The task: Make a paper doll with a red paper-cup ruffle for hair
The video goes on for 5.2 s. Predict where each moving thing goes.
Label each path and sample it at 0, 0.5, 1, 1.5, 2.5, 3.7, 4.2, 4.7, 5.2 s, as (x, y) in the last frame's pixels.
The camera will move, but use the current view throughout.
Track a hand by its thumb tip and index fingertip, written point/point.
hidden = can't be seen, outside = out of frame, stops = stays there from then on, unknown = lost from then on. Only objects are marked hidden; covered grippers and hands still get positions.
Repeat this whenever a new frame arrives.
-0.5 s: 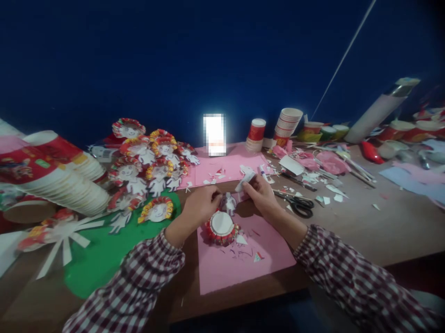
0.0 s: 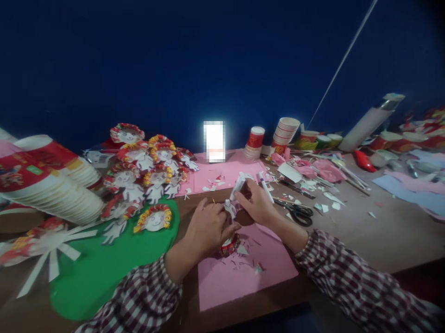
white glue tube: (238, 188) (227, 191) (222, 193) (221, 191) (221, 189) (222, 192) stops
left hand: (239, 226)/(229, 221) (241, 231)/(232, 222) (241, 231)/(232, 223) (242, 231)/(233, 223) stops
right hand: (236, 193)/(241, 194) (233, 196)/(237, 195) (230, 200)/(227, 196) (228, 200)/(227, 198) (231, 196)/(232, 195) stops

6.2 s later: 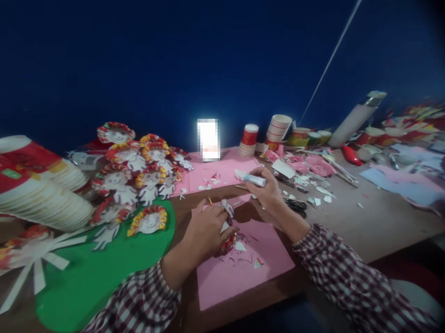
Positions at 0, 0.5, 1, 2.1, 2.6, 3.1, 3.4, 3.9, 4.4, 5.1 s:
white glue tube: (253, 179) (290, 184) (284, 190) stops
white paper doll body cutout: (227, 209) (226, 209) (226, 209) (228, 214) (227, 212) (229, 210) (222, 213) (220, 218) stops
paper doll head with red ruffle: (226, 236) (226, 236) (226, 236) (215, 205) (200, 195) (202, 198) (203, 200) (205, 207) stops
left hand: (238, 227)/(230, 219) (213, 211)/(219, 209) (205, 221)/(221, 217) (223, 219)/(223, 196) (200, 191)/(198, 187) (203, 196)/(201, 189) (204, 196)/(204, 190) (208, 200)/(209, 193) stops
right hand: (246, 182)/(250, 177) (282, 185)/(289, 183) (267, 196)/(267, 189) (235, 208)/(230, 206) (227, 202)/(235, 200) (229, 204)/(234, 203) (223, 208)/(222, 203) (219, 214)/(218, 213) stops

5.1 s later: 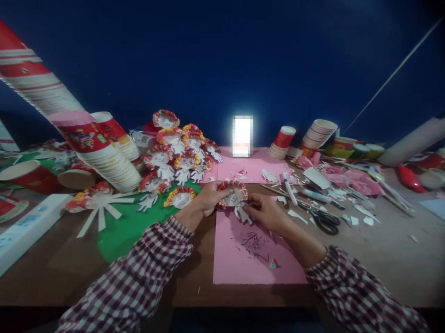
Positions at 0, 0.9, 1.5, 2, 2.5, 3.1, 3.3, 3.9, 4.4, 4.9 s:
white paper doll body cutout: (243, 214) (244, 218) (252, 204) (249, 207) stops
paper doll head with red ruffle: (233, 196) (236, 200) (252, 182) (248, 184) (248, 185) (246, 186) stops
left hand: (238, 191)/(238, 186) (242, 194)/(240, 190) (253, 192)/(248, 193) (254, 199)/(248, 195) (253, 200)/(248, 195) (251, 194)/(246, 192) (250, 195)/(244, 193) (248, 192)/(242, 192) (249, 195)/(244, 194) (249, 198)/(244, 196)
right hand: (243, 208)/(240, 206) (240, 205)/(241, 193) (253, 188)/(259, 182) (250, 191)/(254, 186) (250, 191)/(254, 186) (249, 192)/(253, 187) (249, 192)/(253, 187) (246, 195)/(249, 186) (252, 190)/(254, 187) (251, 192)/(252, 188)

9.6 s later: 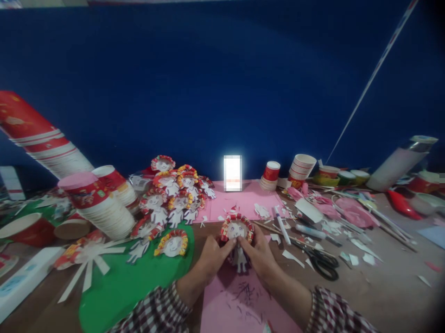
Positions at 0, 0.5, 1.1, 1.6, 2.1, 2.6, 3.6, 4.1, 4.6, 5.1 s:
left hand: (240, 239)/(238, 235) (240, 241)/(240, 236) (240, 240)/(241, 237) (241, 240)/(241, 236) (241, 241)/(239, 238) (239, 240)/(238, 237) (239, 241)/(238, 235) (231, 231)/(228, 239) (225, 225)/(224, 241) (239, 238)/(237, 232)

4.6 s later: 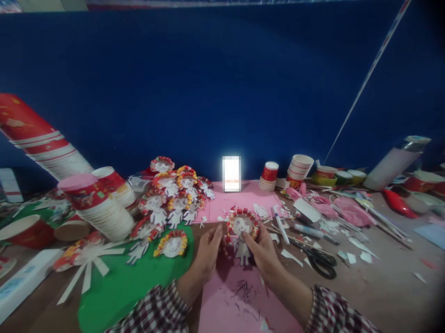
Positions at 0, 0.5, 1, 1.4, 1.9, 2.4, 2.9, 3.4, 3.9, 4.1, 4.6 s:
paper doll head with red ruffle: (242, 226) (238, 230) (235, 232) (235, 233) (233, 232) (236, 230) stops
left hand: (224, 225)/(224, 241) (238, 238)/(236, 232) (237, 237)/(234, 234) (236, 238)/(234, 236) (235, 237)/(233, 235) (236, 237)/(235, 232) (237, 239)/(236, 235) (240, 240)/(239, 236) stops
right hand: (243, 230)/(246, 224) (239, 234)/(243, 224) (237, 237)/(240, 226) (237, 237)/(239, 226) (236, 238)/(238, 227) (238, 237)/(241, 226) stops

